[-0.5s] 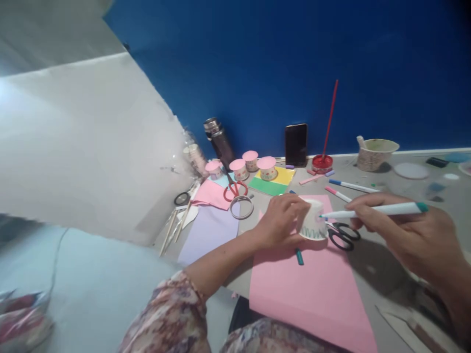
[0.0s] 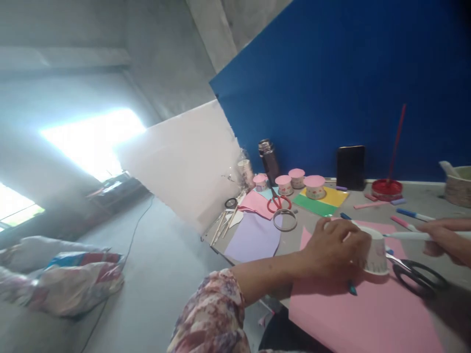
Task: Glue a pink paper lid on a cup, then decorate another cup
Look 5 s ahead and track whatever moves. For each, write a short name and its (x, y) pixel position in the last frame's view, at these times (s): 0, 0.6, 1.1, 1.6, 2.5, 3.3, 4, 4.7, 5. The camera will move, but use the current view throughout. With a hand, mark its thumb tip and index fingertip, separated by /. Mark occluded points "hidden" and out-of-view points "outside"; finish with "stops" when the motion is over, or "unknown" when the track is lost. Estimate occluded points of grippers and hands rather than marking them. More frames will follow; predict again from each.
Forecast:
white paper cup with house drawing: (374, 251) (361, 248) (364, 254) (344, 241) (344, 241) (344, 241) (340, 233) (371, 229) (397, 219)
white marker with teal end: (449, 237) (440, 231) (445, 230) (443, 230) (434, 260) outside (440, 232) stops
teal marker cap: (352, 289) (352, 289) (352, 289) (361, 284) (371, 272) (433, 199) (402, 214) stops
left hand: (371, 273)/(368, 240) (360, 265)/(371, 241) (347, 270)/(360, 268) (339, 278)/(353, 281) (380, 273)/(371, 273) (334, 258)/(345, 245) (328, 245)/(340, 217) (377, 248)/(366, 211) (385, 250)/(357, 195)

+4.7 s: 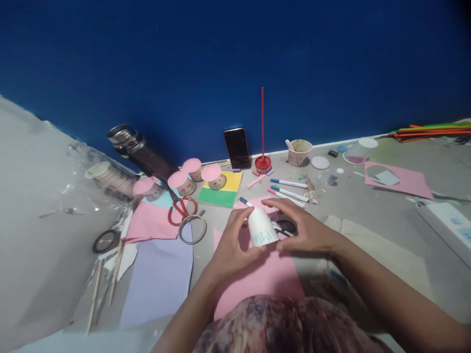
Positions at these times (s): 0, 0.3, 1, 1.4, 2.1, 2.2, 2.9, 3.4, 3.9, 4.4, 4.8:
white paper cup with house drawing: (261, 227) (275, 215) (268, 223) (251, 232) (249, 227) (249, 225) stops
long red paintbrush: (263, 126) (263, 126) (263, 126) (263, 126) (263, 126) (263, 126) (299, 155) (297, 141) (294, 144) (300, 142) (296, 143)
left hand: (267, 246)/(256, 208) (273, 252)/(247, 196) (260, 245)/(258, 206) (239, 239)/(246, 224) (240, 238)/(239, 217) (240, 238)/(237, 217) (238, 236)/(233, 212) (238, 239)/(234, 213) stops
right hand: (273, 252)/(260, 203) (290, 233)/(270, 192) (278, 237)/(266, 196) (276, 224)/(267, 202) (266, 135)/(274, 125) (257, 133)/(266, 127) (277, 158)/(277, 166) (274, 150)/(276, 160) stops

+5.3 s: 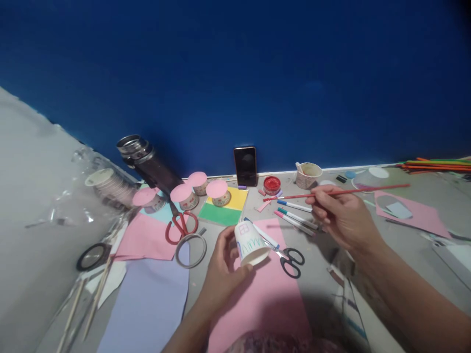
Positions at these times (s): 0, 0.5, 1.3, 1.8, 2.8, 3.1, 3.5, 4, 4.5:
white paper cup with house drawing: (251, 243) (260, 230) (272, 231) (275, 232) (281, 236) stops
long red paintbrush: (342, 192) (376, 217) (396, 219) (412, 223) (439, 233) (428, 233) (432, 232) (438, 234) (434, 234)
left hand: (255, 261)/(240, 228) (258, 249)/(243, 206) (265, 252)/(262, 209) (267, 255)/(265, 210) (273, 258)/(271, 213) stops
right hand: (313, 192)/(313, 194) (355, 199)/(346, 200) (380, 203)/(364, 212) (387, 207)/(371, 216) (394, 213)/(375, 222) (400, 213)/(386, 221) (390, 212)/(378, 222) (392, 213)/(376, 221) (401, 212)/(384, 221)

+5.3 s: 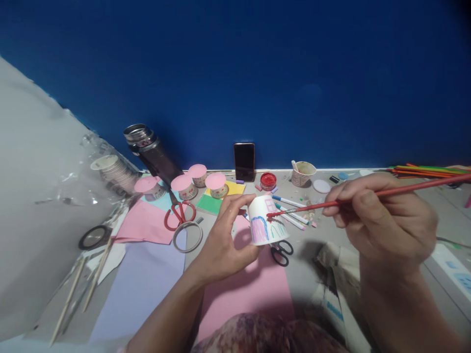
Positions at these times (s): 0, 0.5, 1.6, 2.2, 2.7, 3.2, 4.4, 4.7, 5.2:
left hand: (258, 239)/(259, 198) (255, 238)/(256, 199) (255, 239)/(255, 197) (255, 239)/(255, 197) (253, 240)/(248, 198) (256, 241)/(250, 199) stops

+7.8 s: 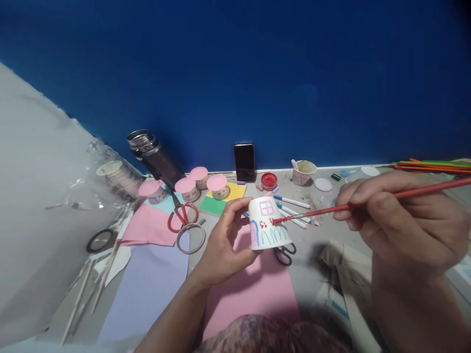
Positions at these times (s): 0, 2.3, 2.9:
white paper cup with house drawing: (268, 223) (258, 224) (259, 225)
long red paintbrush: (369, 203) (360, 218) (358, 218)
left hand: (263, 246)/(253, 202) (262, 256)/(247, 209) (261, 254)/(246, 209)
right hand: (367, 193)/(356, 200) (346, 220)/(351, 223) (349, 217)/(349, 224)

